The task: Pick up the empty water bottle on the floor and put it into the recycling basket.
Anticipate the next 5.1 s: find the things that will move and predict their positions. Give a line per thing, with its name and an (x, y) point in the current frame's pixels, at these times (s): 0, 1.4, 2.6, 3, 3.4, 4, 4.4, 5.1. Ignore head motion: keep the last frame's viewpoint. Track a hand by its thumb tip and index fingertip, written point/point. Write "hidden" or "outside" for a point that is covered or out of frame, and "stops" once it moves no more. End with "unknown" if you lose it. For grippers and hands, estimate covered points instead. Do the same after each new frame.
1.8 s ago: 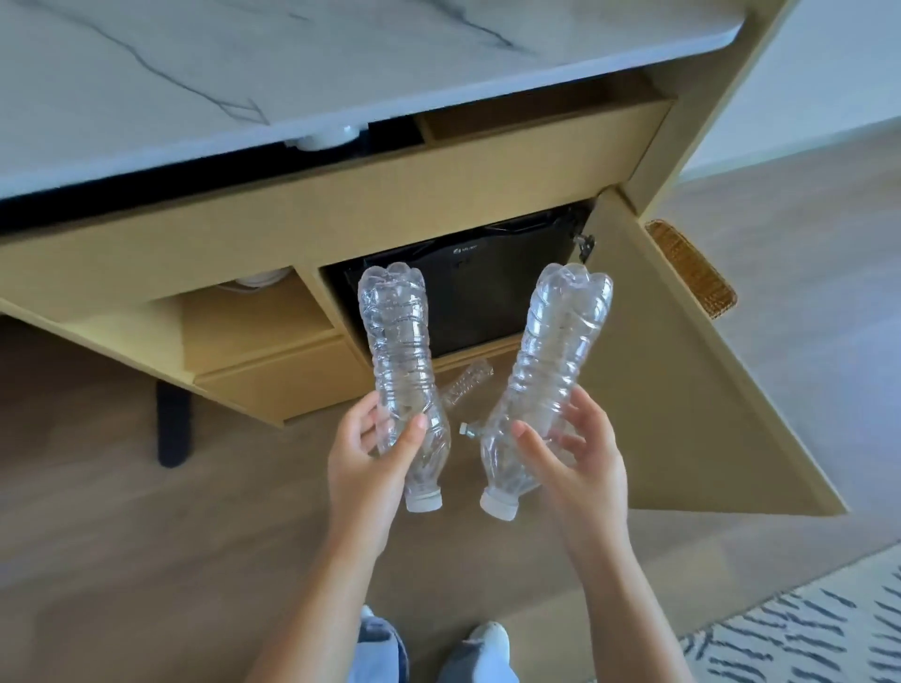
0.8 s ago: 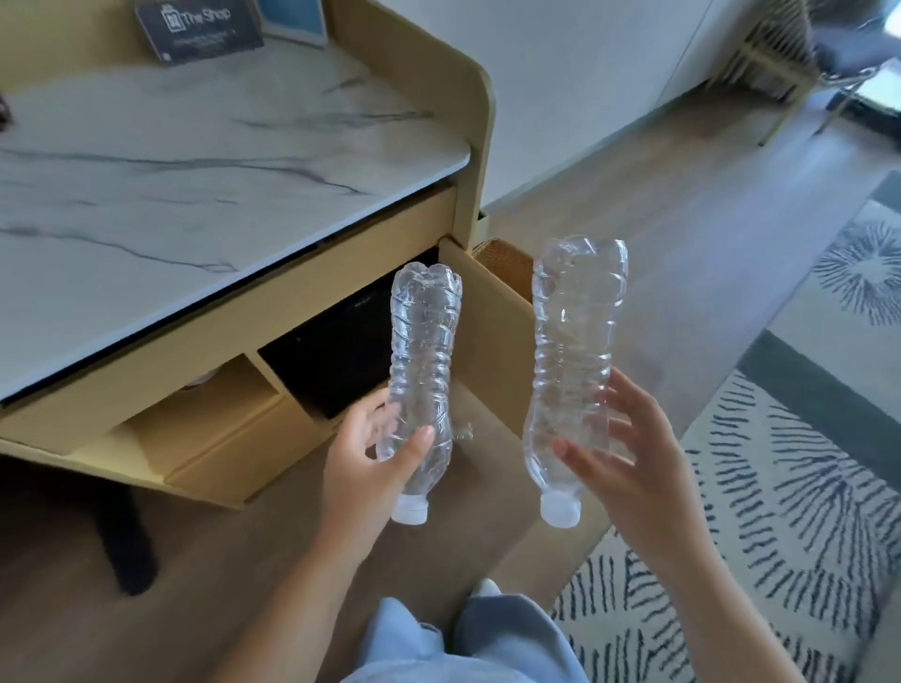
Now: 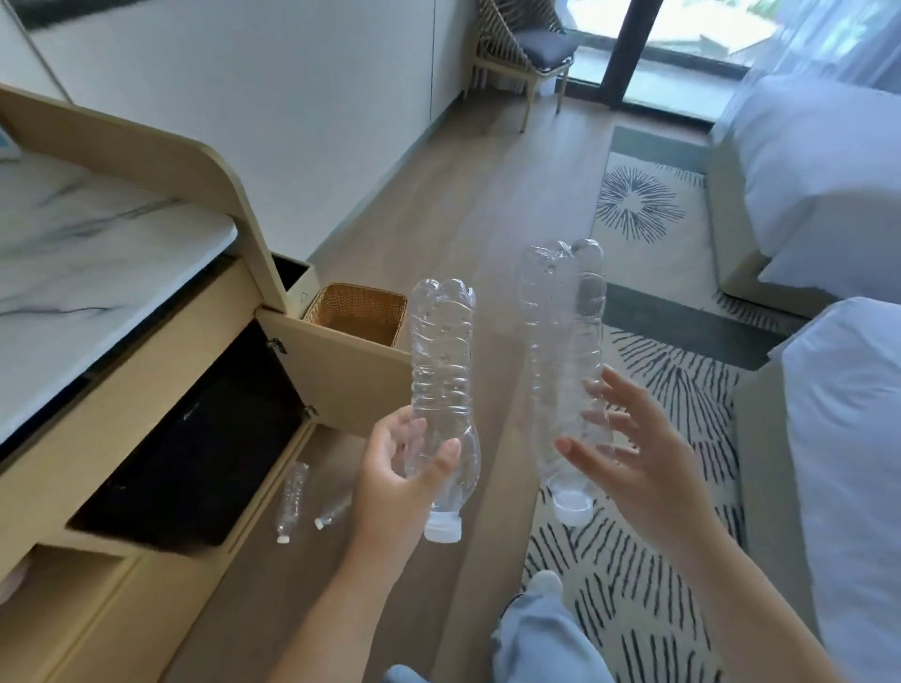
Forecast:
clear empty plastic bottle with white cap: (443, 401) (478, 123) (327, 209) (331, 287) (340, 334) (338, 367) (339, 375) (341, 355)
clear empty plastic bottle with white cap: (567, 377) (529, 109) (344, 188) (347, 263) (348, 312) (346, 349) stops
left hand: (467, 450)/(428, 406) (495, 130)/(466, 137) (347, 208)/(323, 219) (349, 284)/(332, 295) (354, 329)/(340, 343) (350, 362)/(336, 375) (353, 370)/(338, 381) (352, 347)/(340, 355)
right hand: (562, 455)/(593, 363) (531, 133)/(535, 114) (356, 194)/(343, 188) (354, 267)/(345, 262) (354, 315)/(348, 309) (351, 353)/(345, 346) (354, 360)/(347, 353) (355, 331)/(349, 325)

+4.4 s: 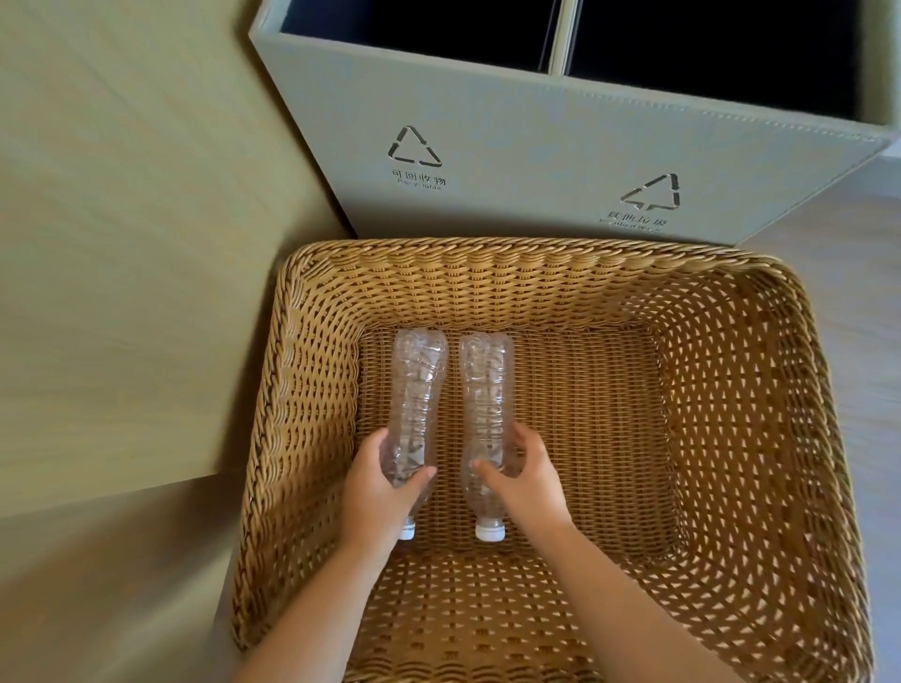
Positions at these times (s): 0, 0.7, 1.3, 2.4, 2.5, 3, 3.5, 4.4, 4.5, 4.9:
clear empty plastic bottle with white cap: (412, 423) (405, 455) (405, 455) (405, 455) (405, 455) (405, 455) (405, 455) hidden hidden hidden
left hand: (435, 466)/(396, 425) (425, 516)/(384, 463) unknown
right hand: (472, 459)/(514, 416) (527, 501)/(575, 440) unknown

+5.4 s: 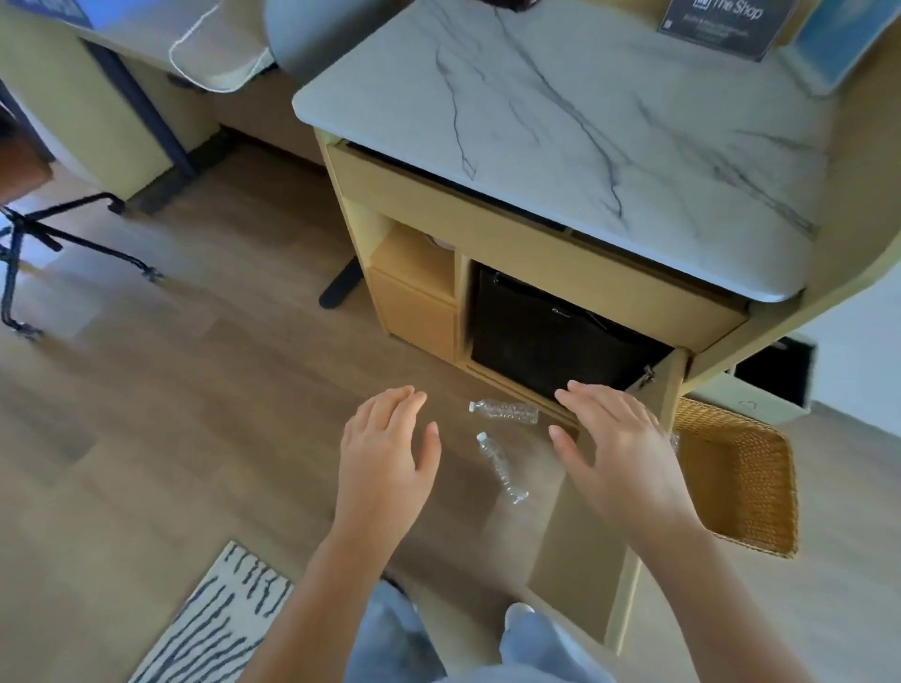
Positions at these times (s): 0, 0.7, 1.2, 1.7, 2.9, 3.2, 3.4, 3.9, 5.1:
left hand: (428, 422)/(421, 401) (391, 272)/(398, 258) (467, 248)/(477, 248) (464, 294)/(477, 297) (502, 406)/(509, 398) (490, 412)/(499, 402) (488, 414)/(497, 400) (487, 417)/(498, 400) (482, 431)/(491, 415)
right hand: (555, 432)/(562, 398) (486, 315)/(505, 293) (544, 315)/(566, 304) (514, 364)/(536, 362) (500, 462)/(512, 459) (495, 459)/(512, 452) (491, 457)/(509, 450) (488, 461)/(503, 450) (494, 455)/(523, 472)

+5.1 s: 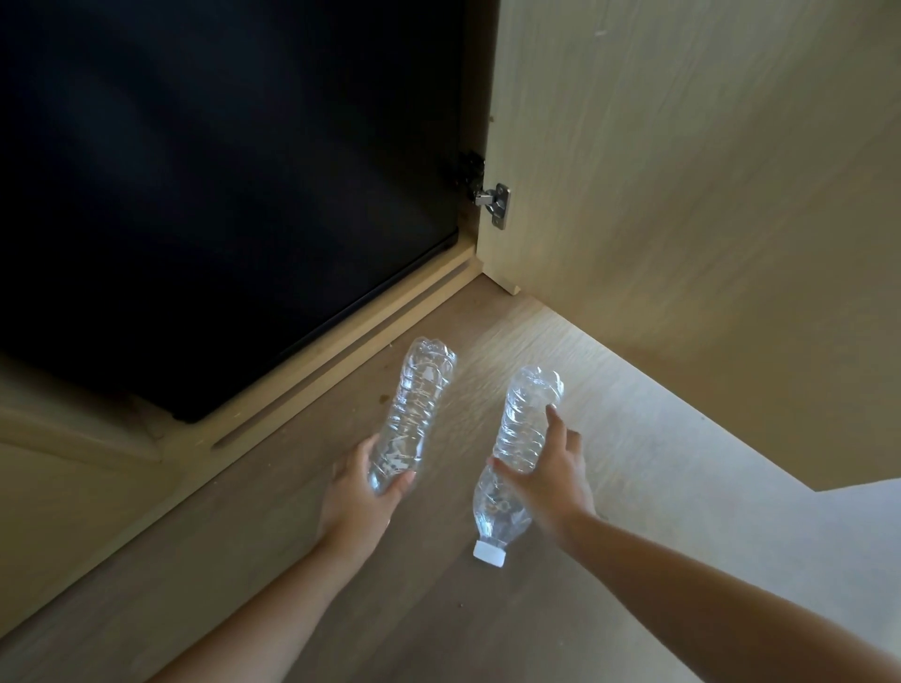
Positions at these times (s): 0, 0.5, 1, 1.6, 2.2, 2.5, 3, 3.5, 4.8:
clear empty plastic bottle with white cap: (410, 420) (410, 432) (435, 423) hidden hidden hidden hidden hidden hidden
clear empty plastic bottle with white cap: (517, 458) (508, 455) (606, 399) hidden hidden hidden hidden hidden hidden
left hand: (412, 471)/(379, 432) (415, 479)/(379, 442) (442, 479)/(398, 434) unknown
right hand: (489, 458)/(548, 401) (483, 464)/(527, 398) (546, 435)/(585, 353) unknown

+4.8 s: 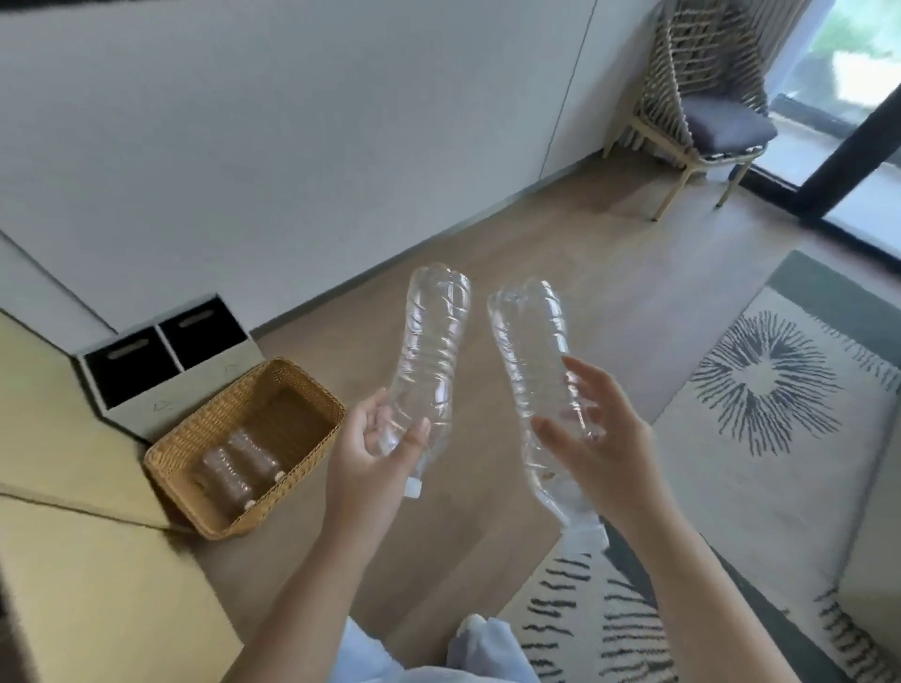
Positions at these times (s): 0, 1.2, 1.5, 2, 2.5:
clear empty plastic bottle with white cap: (427, 373) (92, 340) (142, 360) (210, 411) (253, 431)
clear empty plastic bottle with white cap: (546, 408) (204, 282) (223, 303) (259, 376) (286, 408)
left hand: (430, 418)/(394, 385) (128, 355)/(81, 365) (169, 365)/(138, 381) (226, 412)/(206, 426) (267, 433)/(251, 441)
right hand: (528, 420)/(560, 354) (203, 294)/(191, 261) (220, 311)/(214, 288) (252, 381)/(256, 363) (283, 414)/(285, 396)

